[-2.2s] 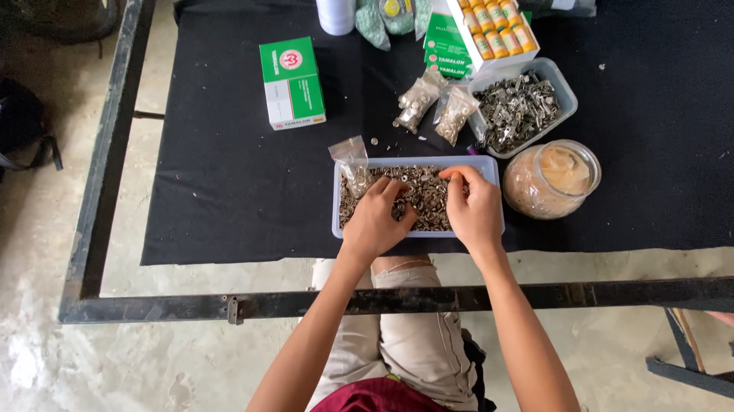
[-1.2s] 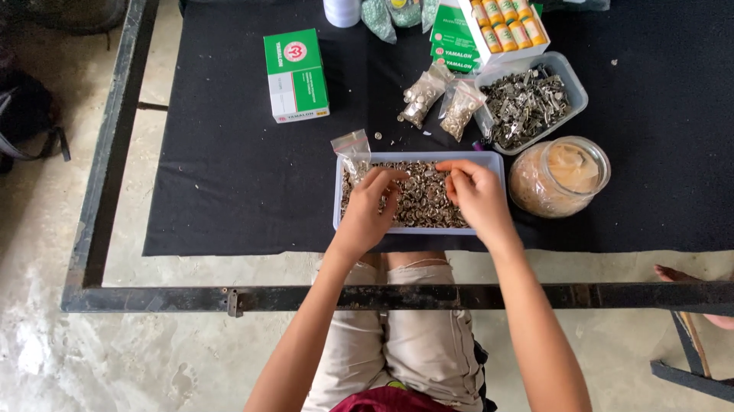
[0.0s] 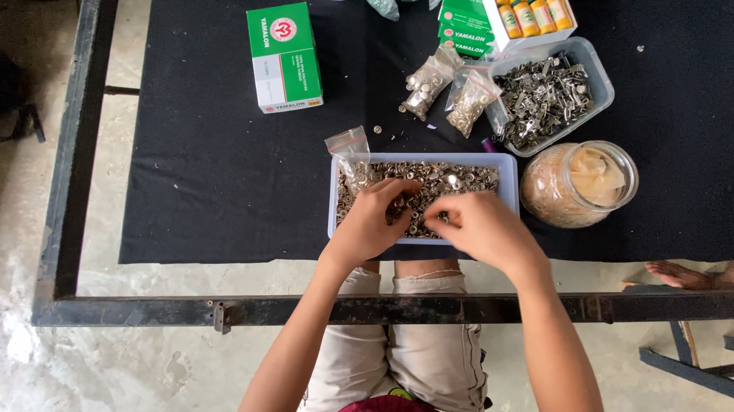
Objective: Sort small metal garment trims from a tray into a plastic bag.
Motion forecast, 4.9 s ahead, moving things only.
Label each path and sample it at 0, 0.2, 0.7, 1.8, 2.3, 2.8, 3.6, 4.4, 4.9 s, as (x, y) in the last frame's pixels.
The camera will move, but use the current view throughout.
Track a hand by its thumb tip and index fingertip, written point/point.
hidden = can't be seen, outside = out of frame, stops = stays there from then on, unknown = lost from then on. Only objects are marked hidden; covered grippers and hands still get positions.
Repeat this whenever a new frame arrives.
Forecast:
left hand: (407, 207)/(424, 182) (410, 210)/(422, 190) (409, 199)/(416, 194) (397, 213)/(381, 209) (403, 226)/(391, 211) (416, 208)/(427, 193) (413, 208)/(422, 198) (420, 213)/(425, 202) (398, 200)/(417, 187)
right hand: (434, 221)/(425, 218) (432, 212)/(424, 210) (447, 200)/(456, 183) (455, 227)/(453, 228) (427, 216)/(423, 215) (446, 212)/(441, 208) (440, 214)/(438, 211) (431, 216)/(427, 214) (433, 219)/(426, 212)

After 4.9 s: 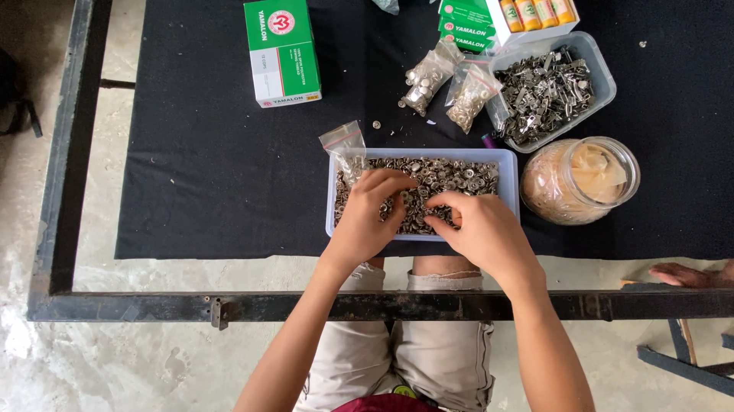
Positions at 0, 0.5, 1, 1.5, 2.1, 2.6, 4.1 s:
left hand: (398, 198)/(417, 184) (417, 214)/(423, 197) (427, 192)/(436, 183) (415, 184)/(428, 171) (422, 194)/(425, 173) (426, 200)/(429, 178) (427, 195)/(432, 184)
right hand: (434, 217)/(427, 209) (454, 207)/(449, 203) (451, 205)/(455, 199) (449, 200)/(447, 192) (437, 191)/(432, 187) (497, 175)/(479, 158) (442, 189)/(444, 182)

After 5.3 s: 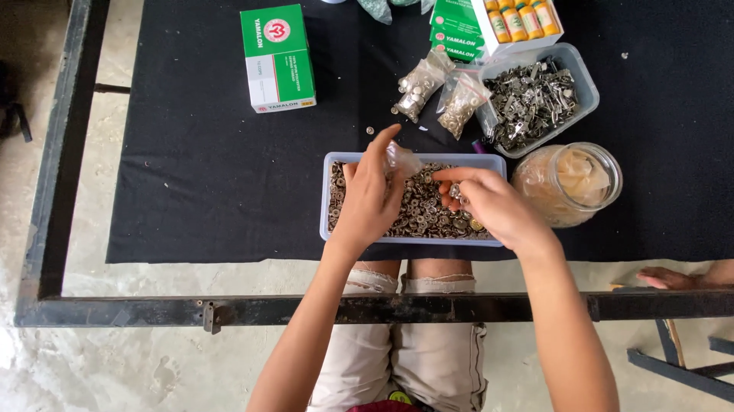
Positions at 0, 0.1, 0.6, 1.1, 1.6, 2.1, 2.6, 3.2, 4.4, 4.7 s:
small clear zip bag with red seal: (397, 162) (398, 164) (399, 178) (400, 177) (405, 176) (387, 166) (355, 163) stops
handful of silver snap fasteners: (456, 192) (458, 189) (442, 154) (416, 162) hidden hidden hidden hidden hidden hidden
left hand: (398, 176)/(394, 129) (410, 187)/(399, 129) (424, 190)/(405, 134) (419, 184)/(398, 131) (421, 187)/(411, 153) (408, 172)/(391, 140) (419, 224)/(408, 188) (416, 198)/(419, 187) (410, 203)/(418, 180) (413, 204)/(420, 196)
right hand: (464, 189)/(433, 179) (464, 190)/(433, 174) (436, 164)/(415, 140) (431, 172)/(408, 141) (431, 168)/(410, 150) (445, 211)/(450, 188) (436, 224)/(434, 191) (438, 202)/(430, 181) (430, 203)/(427, 185) (430, 204)/(424, 192)

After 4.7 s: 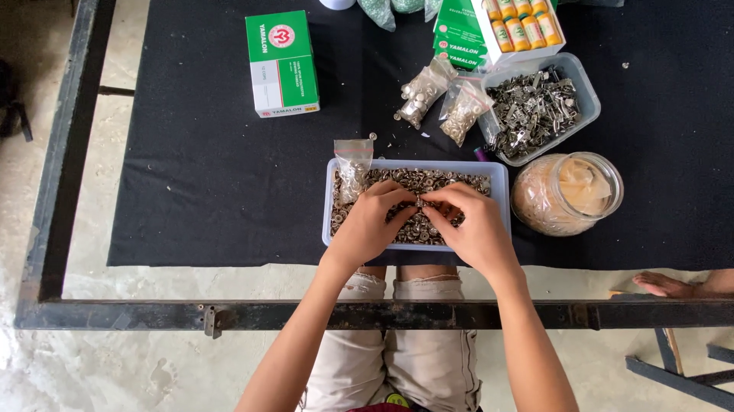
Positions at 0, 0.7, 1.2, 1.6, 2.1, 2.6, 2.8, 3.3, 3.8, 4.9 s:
left hand: (411, 208)/(418, 200) (417, 217)/(422, 190) (422, 195)/(433, 190) (397, 221)/(420, 188) (413, 223)/(413, 202) (418, 208)/(426, 182) (419, 210)/(424, 187) (425, 207)/(430, 205) (422, 207)/(424, 205) (410, 204)/(419, 201)
right hand: (427, 208)/(422, 196) (435, 201)/(434, 181) (412, 228)/(423, 178) (431, 202)/(425, 186) (447, 200)/(436, 192) (434, 196)/(440, 184) (442, 198)/(436, 191) (436, 209)/(431, 195) (431, 210)/(427, 202) (426, 211)/(425, 201)

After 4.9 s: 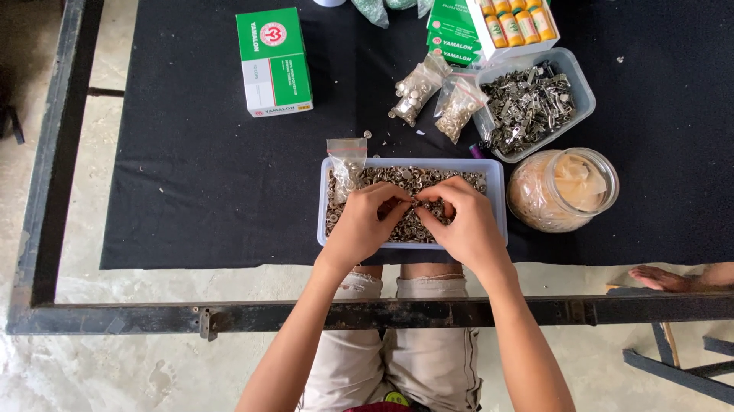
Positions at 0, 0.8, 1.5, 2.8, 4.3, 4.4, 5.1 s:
left hand: (405, 202)/(414, 199) (405, 200)/(410, 186) (377, 191)/(403, 177) (397, 201)/(403, 184) (389, 177)/(408, 181) (387, 179)/(415, 176) (384, 189)/(394, 148)
right hand: (421, 209)/(420, 199) (427, 202)/(418, 190) (436, 200)/(440, 191) (411, 205)/(415, 196) (428, 197)/(422, 186) (428, 196)/(428, 187) (414, 207)/(413, 201)

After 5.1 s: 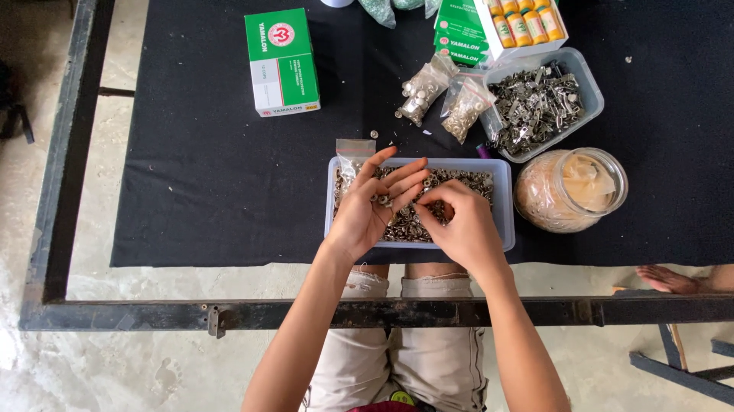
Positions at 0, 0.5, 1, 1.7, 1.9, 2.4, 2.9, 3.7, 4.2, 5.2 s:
left hand: (389, 189)/(399, 148) (409, 178)/(430, 194) (384, 167)/(401, 151) (406, 208)/(398, 192) (401, 204)/(402, 196) (416, 199)/(419, 192) (423, 184)/(428, 185) (406, 174)/(411, 192) (398, 220)/(400, 210) (422, 186)/(429, 179)
right hand: (419, 207)/(418, 201) (433, 194)/(435, 187) (423, 195)/(425, 190) (433, 194)/(433, 178) (429, 200)/(424, 191) (433, 198)/(424, 187) (435, 191)/(431, 184) (422, 225)/(420, 217) (452, 202)/(448, 186) (466, 186)/(458, 172)

